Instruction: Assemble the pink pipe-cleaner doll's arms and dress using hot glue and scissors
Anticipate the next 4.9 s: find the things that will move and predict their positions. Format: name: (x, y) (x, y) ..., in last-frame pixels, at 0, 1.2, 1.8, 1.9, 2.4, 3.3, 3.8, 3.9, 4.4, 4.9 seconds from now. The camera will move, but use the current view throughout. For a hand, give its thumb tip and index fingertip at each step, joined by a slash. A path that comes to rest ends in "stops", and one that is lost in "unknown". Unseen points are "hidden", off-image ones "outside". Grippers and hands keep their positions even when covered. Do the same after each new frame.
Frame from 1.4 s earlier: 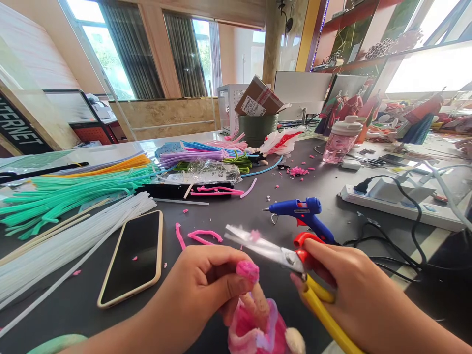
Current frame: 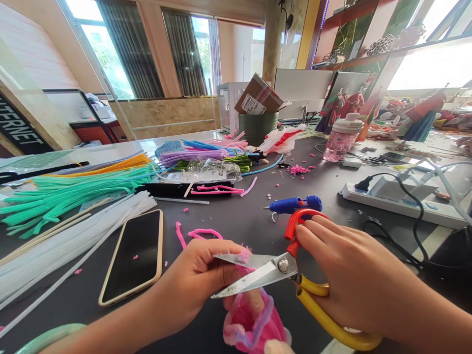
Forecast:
red and yellow handled scissors: (284, 265) (285, 264) (278, 265) (279, 265) (297, 245) (285, 264) (281, 261) (280, 260) (306, 231) (304, 247)
pipe-cleaner doll in pink dress: (253, 320) (253, 322) (254, 332) (253, 331) (252, 329) (253, 329) (248, 321) (248, 322) (250, 320) (246, 304)
left hand: (261, 270)/(260, 296) (257, 269)/(252, 283) (263, 273)/(263, 302) (260, 270)/(262, 297) (258, 277)/(253, 285) (258, 280)/(254, 299) (254, 265)/(257, 283) (257, 274)/(251, 287) (248, 273)/(253, 267) (245, 268)/(247, 252)
right hand: (312, 274)/(299, 260) (305, 275)/(311, 270) (303, 273)/(293, 258) (310, 274)/(298, 262) (294, 257)/(311, 260) (285, 272)/(296, 247) (290, 269)/(299, 251) (291, 267)/(303, 257) (295, 255)/(309, 242) (301, 277)/(308, 245)

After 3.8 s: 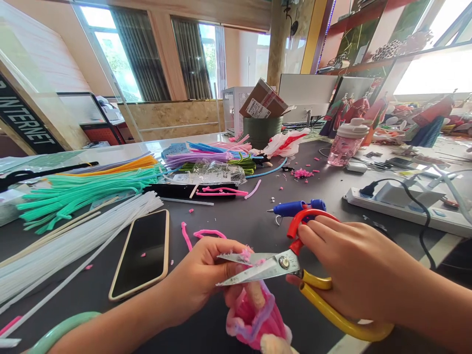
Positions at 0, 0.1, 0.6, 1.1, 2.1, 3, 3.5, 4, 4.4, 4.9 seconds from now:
red and yellow handled scissors: (285, 263) (284, 262) (311, 234) (308, 250) (312, 257) (315, 255) stops
pipe-cleaner doll in pink dress: (254, 317) (255, 318) (256, 315) (254, 299) (236, 269) (231, 275) (227, 278) (233, 279) (228, 277) (213, 295)
left hand: (261, 264)/(262, 282) (263, 272)/(256, 286) (255, 272)/(260, 266) (252, 265)/(254, 251) (237, 224)/(236, 214) (238, 225)/(235, 229) (236, 225)/(236, 235) (243, 240)/(242, 232) (242, 236)/(243, 236) (246, 253)/(228, 249)
right hand: (294, 271)/(303, 253) (295, 269)/(307, 259) (299, 257)/(313, 245) (305, 279)/(312, 248) (292, 286)/(307, 274) (296, 283)/(312, 270) (301, 280)/(317, 275) stops

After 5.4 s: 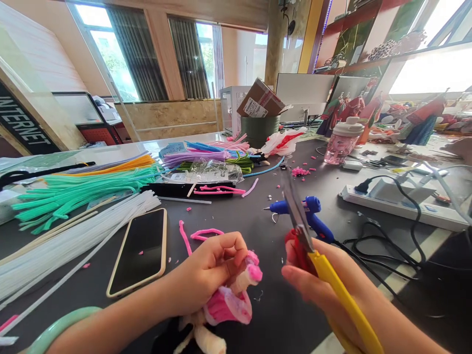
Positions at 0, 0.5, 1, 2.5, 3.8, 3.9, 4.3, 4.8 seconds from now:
red and yellow handled scissors: (305, 241) (287, 250) (292, 259) (326, 228) (353, 296) (355, 302) (334, 253) (290, 267)
pipe-cleaner doll in pink dress: (221, 307) (231, 306) (228, 307) (245, 245) (249, 257) (248, 257) (239, 250) (234, 251)
left hand: (257, 262)/(236, 271) (259, 266)/(243, 267) (245, 250)/(229, 262) (258, 289)/(272, 267) (264, 288)/(257, 275) (263, 284)/(256, 274) (247, 266)/(241, 263) (239, 275)/(234, 263)
right hand: (276, 270)/(292, 277) (259, 291)/(269, 277) (258, 287)/(268, 284) (271, 280)/(283, 262) unknown

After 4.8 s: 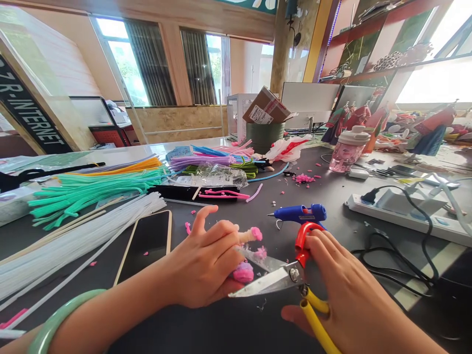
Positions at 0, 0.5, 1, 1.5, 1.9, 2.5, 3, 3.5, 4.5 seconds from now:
red and yellow handled scissors: (295, 274) (287, 273) (289, 270) (287, 269) (283, 269) (281, 275) (292, 254) (286, 271) (308, 289)
pipe-cleaner doll in pink dress: (240, 256) (246, 248) (247, 248) (245, 249) (245, 252) (250, 260) (245, 262) (241, 254) (232, 268)
left hand: (245, 280)/(239, 267) (243, 270)/(256, 266) (252, 264)/(260, 273) (256, 272)/(248, 283) (255, 271)/(242, 290) (259, 276)/(244, 301) (261, 283)/(247, 288) (251, 276)/(251, 280) (238, 297)/(253, 264)
right hand: (283, 294)/(298, 259) (282, 284)/(293, 258) (292, 271)/(302, 261) (298, 271)/(299, 259) (292, 273)/(298, 262) (292, 277)/(293, 268) (291, 266)/(304, 262) (288, 283)/(289, 259) (320, 292)/(314, 273)

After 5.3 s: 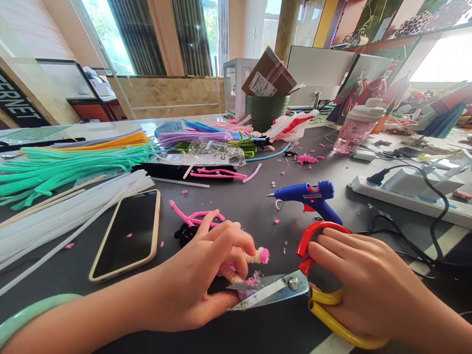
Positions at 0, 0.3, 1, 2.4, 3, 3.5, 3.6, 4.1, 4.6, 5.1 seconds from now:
red and yellow handled scissors: (294, 284) (298, 284) (301, 282) (295, 278) (286, 278) (285, 277) (285, 276) (287, 276) (285, 275) (281, 274)
pipe-cleaner doll in pink dress: (230, 264) (229, 266) (228, 269) (226, 269) (225, 272) (224, 272) (223, 273) (222, 273) stops
left hand: (228, 284)/(250, 266) (242, 295)/(245, 272) (236, 297)/(252, 271) (236, 302)/(242, 274) (239, 305)/(241, 274) (237, 305)/(240, 272) (236, 303)/(240, 272) (241, 300)/(235, 272) (247, 300)/(235, 272) (249, 301)/(239, 268)
right hand: (325, 276)/(314, 272) (322, 269)/(324, 279) (319, 279)/(313, 266) (315, 268)/(309, 262) (306, 278)/(300, 262) (306, 273)/(302, 265) (305, 272)/(303, 266) (308, 274)/(302, 263) (297, 276)/(300, 259) (300, 269)/(301, 258)

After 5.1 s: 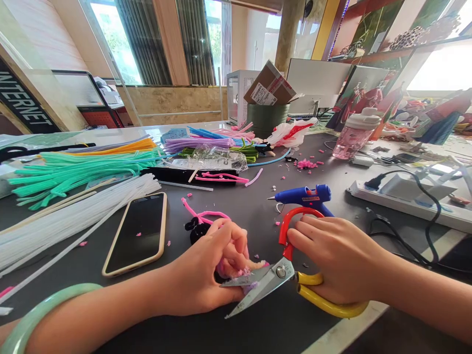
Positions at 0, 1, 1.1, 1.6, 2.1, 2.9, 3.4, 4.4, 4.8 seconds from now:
red and yellow handled scissors: (282, 271) (281, 277) (280, 276) (283, 284) (285, 247) (319, 209) (334, 214) (302, 235) (311, 217)
pipe-cleaner doll in pink dress: (223, 267) (226, 267) (225, 267) (231, 258) (239, 233) (252, 219) hidden hidden (289, 320)
left hand: (251, 293)/(242, 262) (212, 289)/(256, 281) (216, 299)/(256, 285) (247, 284)/(227, 233) (253, 249)/(237, 221) (246, 185)/(246, 193) (289, 209)/(293, 218) (303, 257)/(280, 255) (275, 221)/(271, 237)
right hand: (300, 267)/(300, 256) (301, 274)/(299, 261) (300, 274)/(298, 259) (302, 308)/(309, 287) (275, 297)/(310, 305) (315, 243)/(321, 277) (312, 249)/(322, 235) (301, 250)/(320, 246) (299, 241)/(333, 250)

